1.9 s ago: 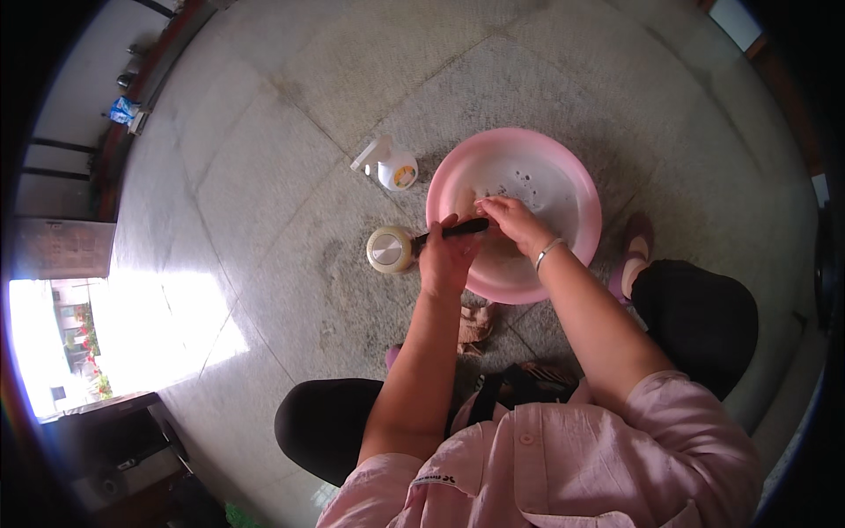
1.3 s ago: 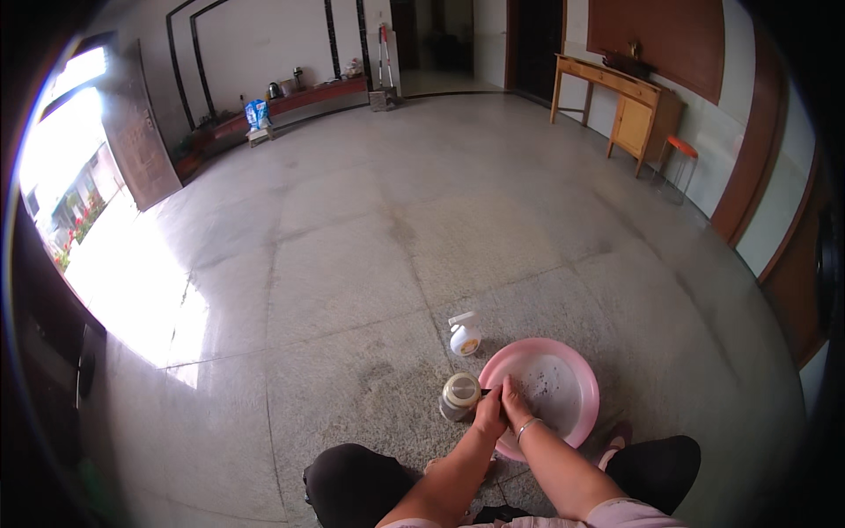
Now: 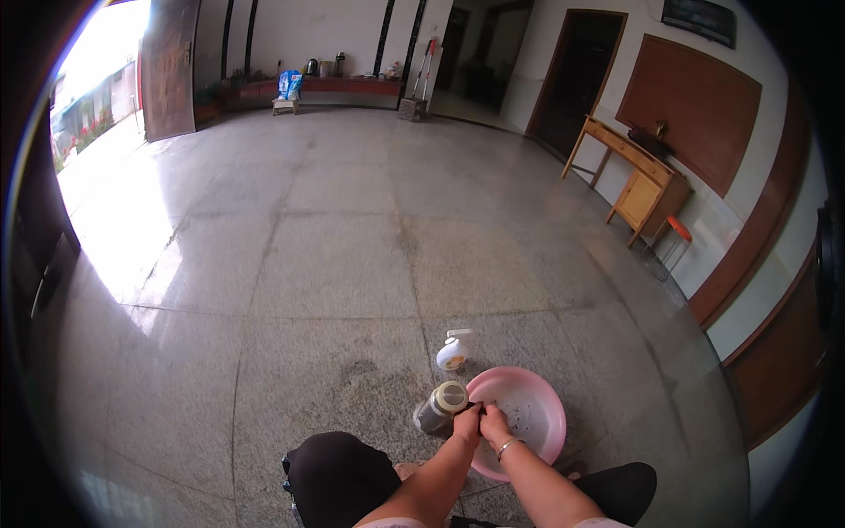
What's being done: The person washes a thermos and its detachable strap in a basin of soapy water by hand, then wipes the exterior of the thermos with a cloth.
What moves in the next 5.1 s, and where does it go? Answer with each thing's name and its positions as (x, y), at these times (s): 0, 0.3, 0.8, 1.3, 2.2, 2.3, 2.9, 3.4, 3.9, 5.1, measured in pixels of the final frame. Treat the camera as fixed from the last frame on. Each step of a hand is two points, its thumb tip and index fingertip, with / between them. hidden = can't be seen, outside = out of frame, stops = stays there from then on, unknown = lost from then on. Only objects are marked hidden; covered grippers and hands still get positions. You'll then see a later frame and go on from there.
right hand: (480, 409)/(477, 410) (482, 409)/(483, 412) (482, 412)/(474, 417) (485, 404)/(482, 406) (481, 403)/(481, 398) (480, 403)/(480, 398) (482, 408)/(485, 408) (482, 410)/(483, 412) (484, 412)/(487, 413) (508, 405)/(501, 399)

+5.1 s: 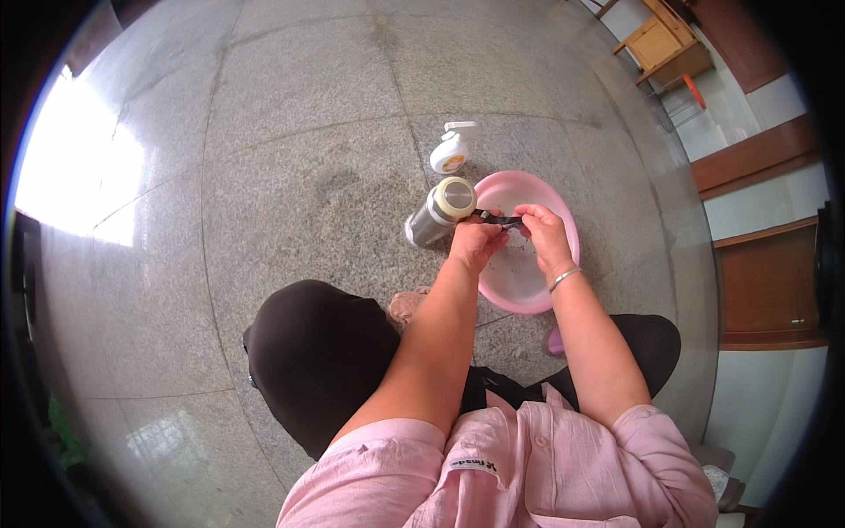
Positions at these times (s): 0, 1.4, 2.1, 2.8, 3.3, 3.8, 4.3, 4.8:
stainless steel thermos with black strap: (438, 213) (438, 213) (431, 222) (578, 143) (621, 158) (604, 118) (638, 141) (640, 131)
left hand: (499, 227)/(498, 212) (504, 217)/(501, 216) (461, 253)/(458, 242) (468, 179)/(474, 190) (531, 108)/(547, 135) (562, 128)/(540, 115) (613, 210)/(581, 140) (616, 203)/(584, 132)
right hand: (525, 219)/(516, 210) (520, 230)/(525, 197) (439, 223)/(430, 195) (624, 161)/(627, 133) (686, 173)/(681, 136) (667, 134)/(637, 144) (686, 145)/(649, 116) (657, 141)/(624, 130)

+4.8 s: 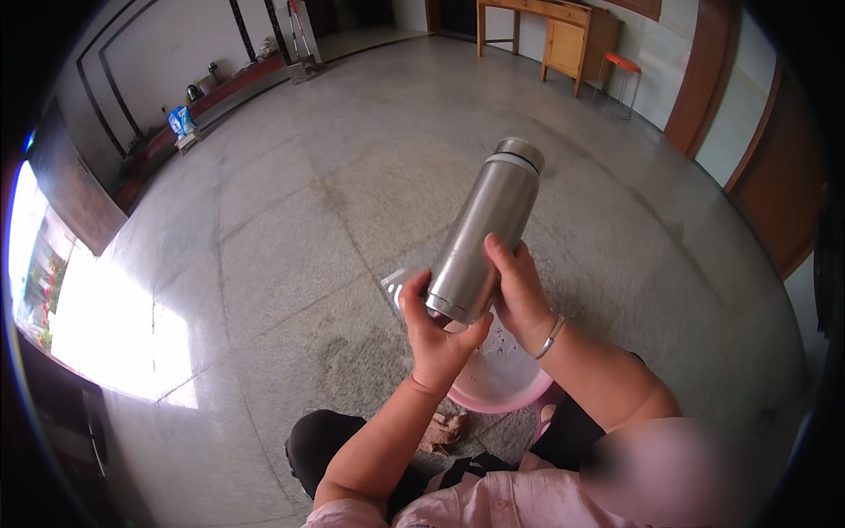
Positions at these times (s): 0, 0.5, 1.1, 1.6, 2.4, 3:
stainless steel thermos with black strap: (486, 230) (483, 220) (526, 238) (505, 226) (516, 238) (517, 216)
left hand: (488, 318)/(426, 276) (482, 304)/(428, 270) (463, 286)/(473, 269) (511, 294)/(469, 243) (508, 320)/(495, 277) (512, 311)/(451, 254)
right hand: (496, 235)/(485, 229) (494, 262)/(479, 251) (578, 193)/(539, 191) (522, 218)/(507, 211) (559, 195)/(519, 199) (539, 214)/(520, 198)

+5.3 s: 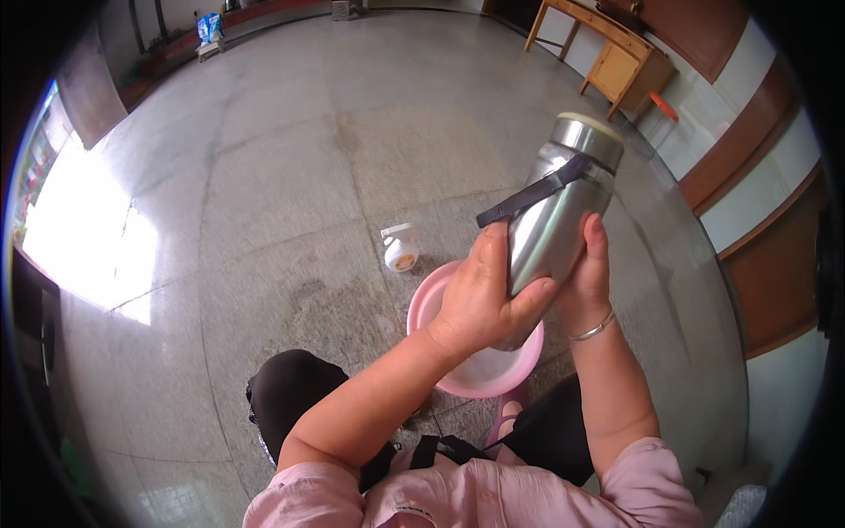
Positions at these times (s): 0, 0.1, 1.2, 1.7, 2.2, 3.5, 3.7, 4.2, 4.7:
stainless steel thermos with black strap: (557, 222) (561, 224) (591, 213) (590, 212) (569, 217) (570, 222) (553, 214) (561, 215) (571, 216)
left hand: (550, 287)/(504, 213) (554, 293)/(505, 221) (537, 313)/(547, 248) (539, 324)/(560, 279) (564, 324)/(552, 223) (548, 331)/(502, 258) (521, 309)/(478, 243) (504, 299)/(481, 237) (520, 318)/(552, 305)
right hand: (601, 216)/(551, 197) (609, 216)/(559, 196) (654, 207)/(607, 174) (651, 209)/(598, 175) (606, 226)/(543, 201) (643, 203)/(567, 172) (595, 211)/(558, 182) (600, 231)/(560, 190) (620, 223)/(578, 193)

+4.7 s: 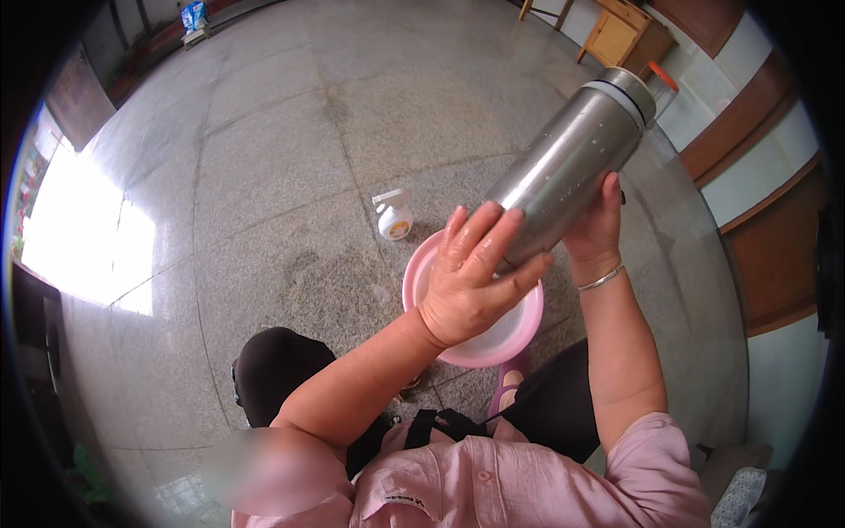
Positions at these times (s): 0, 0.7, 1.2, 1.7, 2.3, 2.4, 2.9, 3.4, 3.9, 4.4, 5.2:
stainless steel thermos with black strap: (565, 169) (479, 215) (440, 234) (267, 278) (366, 313) (374, 314) (376, 315) (379, 303) (378, 307) (378, 310) (381, 315)
left hand: (514, 278)/(547, 262) (510, 245)/(424, 111) (418, 234)/(439, 149) (258, 277)/(253, 217) (370, 327)/(362, 282) (379, 326)/(362, 281) (392, 322)/(352, 283) (409, 310)/(378, 285) (408, 316)/(384, 287) (408, 319)/(385, 294) (414, 322)/(386, 290)
right hand: (618, 177)/(572, 147) (488, 280)/(490, 192) (441, 284)/(451, 193) (421, 286)/(413, 262) (414, 322)/(407, 301) (397, 322)/(390, 295) (383, 324)/(377, 293) (381, 301)/(408, 272) (397, 314)/(389, 273) (389, 315)/(403, 274) (396, 322)/(384, 282)

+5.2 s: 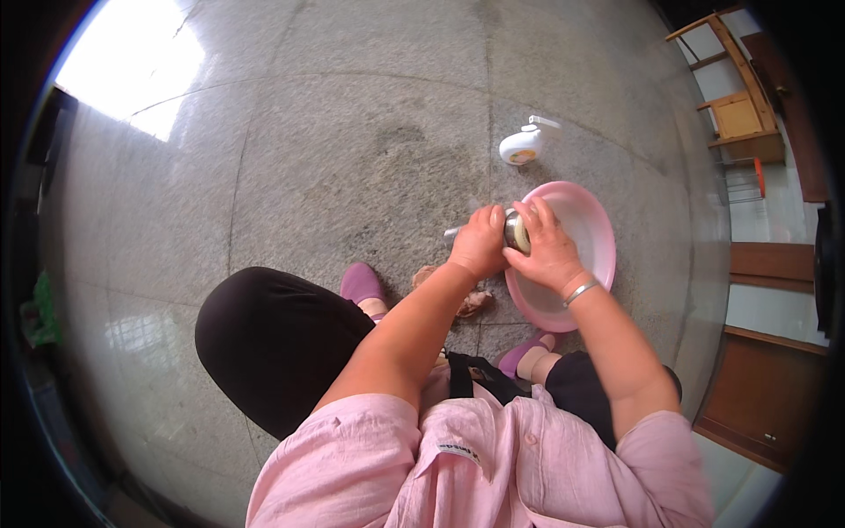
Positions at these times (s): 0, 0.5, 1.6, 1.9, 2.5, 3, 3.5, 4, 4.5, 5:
stainless steel thermos with black strap: (490, 234) (525, 217) (689, 214) (701, 222) (662, 204) (643, 182) (635, 198) (646, 201) (648, 208) (639, 201)
left hand: (515, 256)/(503, 210) (459, 195)/(451, 195) (611, 119)/(609, 121) (632, 107)/(621, 125) (571, 98)/(577, 121) (542, 85)/(549, 111) (534, 96)/(547, 121) (627, 163)/(588, 74) (538, 114)/(550, 138) (528, 105)/(539, 129)
right hand: (509, 249)/(521, 204) (576, 207)/(589, 187) (749, 270)/(737, 229) (724, 305)/(762, 256) (698, 279)/(741, 236) (701, 258)/(717, 203) (687, 263)/(703, 221) (706, 214)/(670, 204) (691, 284)/(731, 233) (692, 270)/(719, 222)

